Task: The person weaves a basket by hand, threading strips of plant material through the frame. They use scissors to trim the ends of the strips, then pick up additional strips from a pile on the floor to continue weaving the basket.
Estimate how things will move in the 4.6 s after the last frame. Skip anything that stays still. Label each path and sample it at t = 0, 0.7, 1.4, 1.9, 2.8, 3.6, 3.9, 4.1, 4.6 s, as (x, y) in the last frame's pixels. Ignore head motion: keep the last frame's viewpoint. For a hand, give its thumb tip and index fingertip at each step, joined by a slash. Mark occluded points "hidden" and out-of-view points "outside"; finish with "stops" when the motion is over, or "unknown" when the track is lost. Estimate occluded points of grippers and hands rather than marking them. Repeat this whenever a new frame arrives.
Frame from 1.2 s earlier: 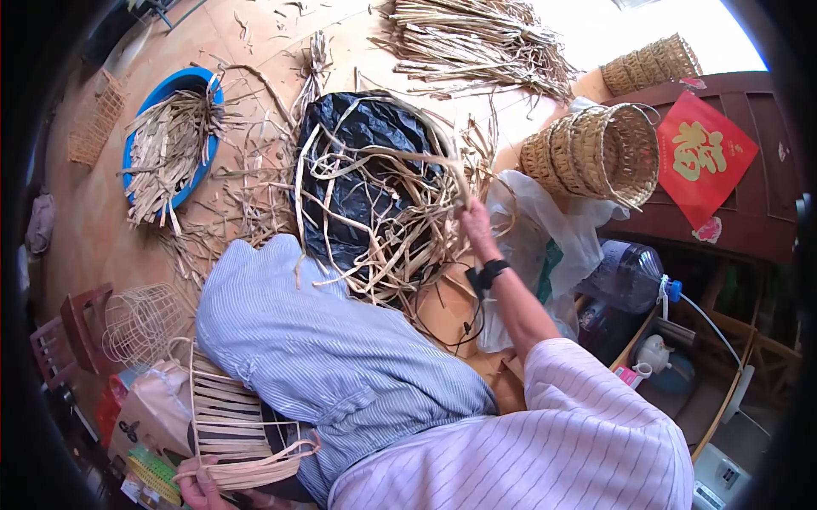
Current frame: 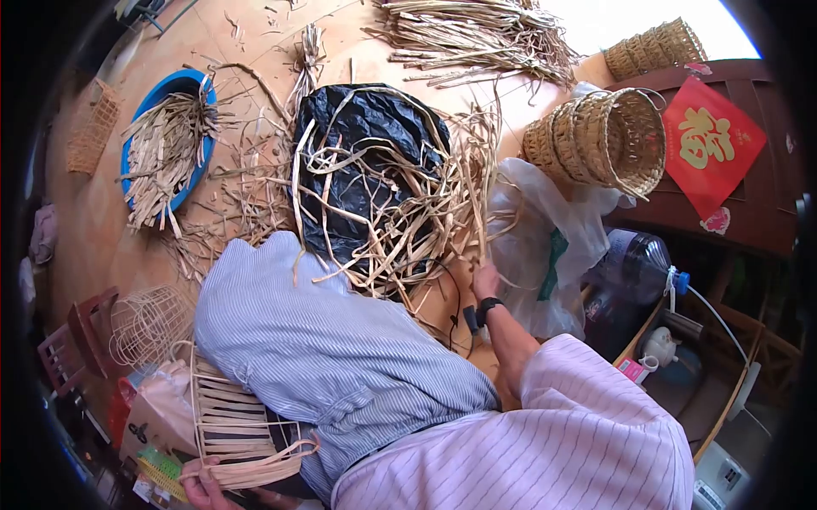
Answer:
bunch of dried plant strips: (480, 204) (455, 242) (600, 84) (483, 195) (561, 110) (738, 184) (672, 92) (460, 159) (551, 186)
right hand: (470, 261)/(474, 267) (395, 320)/(384, 305) (571, 95)/(566, 75) (463, 241)/(465, 243) (527, 131)/(522, 129) unknown

